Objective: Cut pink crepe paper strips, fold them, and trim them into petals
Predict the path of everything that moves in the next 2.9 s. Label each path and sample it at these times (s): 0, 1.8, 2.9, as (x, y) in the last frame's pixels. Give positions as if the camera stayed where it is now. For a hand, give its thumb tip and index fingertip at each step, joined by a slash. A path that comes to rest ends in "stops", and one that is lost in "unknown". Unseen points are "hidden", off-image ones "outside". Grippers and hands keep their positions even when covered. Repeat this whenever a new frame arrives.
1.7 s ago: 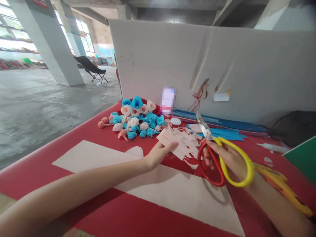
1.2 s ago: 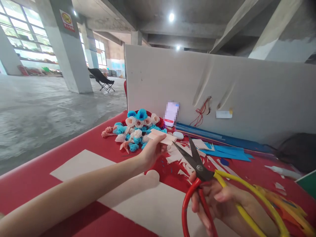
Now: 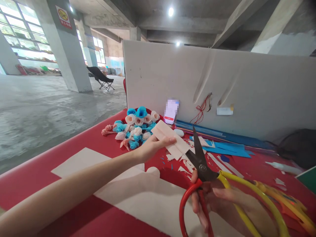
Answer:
scissors with red and yellow handles: (208, 178) hidden (208, 187)
left hand: (177, 138)/(178, 140) (177, 146)/(181, 146) (177, 147)/(175, 147)

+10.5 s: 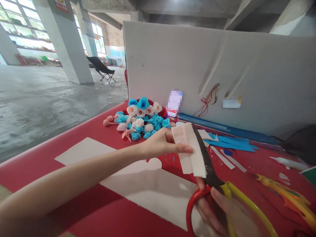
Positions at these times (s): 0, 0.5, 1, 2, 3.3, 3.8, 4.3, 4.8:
scissors with red and yellow handles: hidden hidden hidden (210, 164) (193, 144) stops
folded pink crepe paper strip: (190, 149) (190, 156) (191, 162) (177, 141) (201, 178) (201, 178) (206, 167) (212, 174)
left hand: (191, 152)/(191, 153) (192, 159)/(191, 159) (193, 164)/(195, 165) (176, 138)/(173, 144) (205, 171)/(198, 185) (205, 171)/(193, 182) (202, 161)/(203, 166) (205, 164)/(210, 165)

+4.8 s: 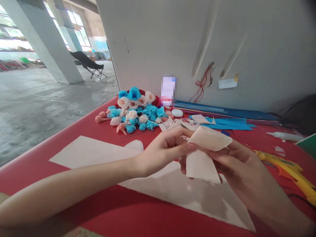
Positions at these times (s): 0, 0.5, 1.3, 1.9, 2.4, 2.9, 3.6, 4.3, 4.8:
folded pink crepe paper strip: (205, 154) (206, 163) (206, 148) (206, 153) (206, 151) (206, 150) (208, 161) (206, 159) (203, 163)
left hand: (197, 146)/(202, 146) (191, 149)/(205, 161) (193, 147)/(194, 146) (200, 150)/(203, 146) (199, 153)/(205, 149) (198, 154)/(204, 149) (198, 159)/(209, 130) (207, 168)/(208, 180) (205, 168)/(184, 182)
right hand: (207, 151)/(203, 141) (214, 152)/(215, 156) (212, 148)/(212, 136) (215, 155)/(217, 152) (219, 157)/(218, 151) (220, 158)/(216, 153) (213, 155)/(211, 155) (207, 158)/(209, 174) (199, 161)/(201, 168)

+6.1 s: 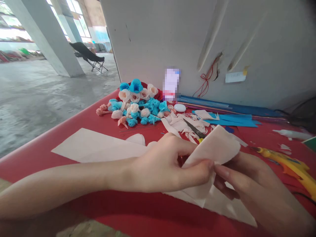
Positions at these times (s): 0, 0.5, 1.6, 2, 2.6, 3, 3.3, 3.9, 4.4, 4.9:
folded pink crepe paper strip: (210, 159) (210, 157) (228, 141) (238, 143) (226, 143) (221, 146) (220, 149) (216, 147) (226, 137) (223, 135)
left hand: (211, 167)/(186, 178) (212, 165)/(187, 179) (220, 159)/(221, 150) (223, 159)/(234, 156) (212, 153)/(221, 157) (214, 157)/(219, 161) (215, 153)/(217, 156) (209, 133)/(213, 127) (208, 136)/(209, 120) (202, 144)/(207, 127)
right hand: (205, 173)/(212, 175) (211, 162)/(211, 172) (220, 156)/(225, 179) (222, 158)/(224, 174) (218, 155)/(214, 159) (213, 155)/(211, 166) (212, 156)/(207, 155) (221, 147)/(211, 144) (225, 145)/(216, 135) (220, 145)/(211, 136)

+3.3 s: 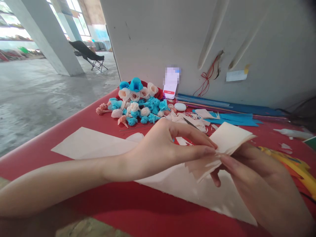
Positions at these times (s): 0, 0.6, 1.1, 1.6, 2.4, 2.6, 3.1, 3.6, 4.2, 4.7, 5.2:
folded pink crepe paper strip: (221, 147) (217, 145) (228, 136) (224, 133) (218, 168) (220, 169) (221, 189) (220, 189) (220, 189) (222, 157) (234, 159)
left hand: (216, 151)/(218, 155) (210, 132)/(214, 126) (209, 135)/(210, 119) (203, 143)/(208, 125) (209, 168)/(210, 147) (209, 174)/(212, 148) (214, 148)/(210, 146) (215, 153)/(214, 152) (223, 154)/(214, 139) (210, 155)/(211, 147) (202, 150)/(215, 152)
right hand: (213, 155)/(208, 154) (222, 146)/(212, 143) (226, 144)/(217, 134) (221, 143)/(212, 135) (218, 149)/(212, 154) (216, 152)/(208, 155) (211, 156)/(206, 151) (211, 160)/(206, 159) (209, 156)/(208, 154) (225, 150)/(218, 145) (242, 147)/(239, 155)

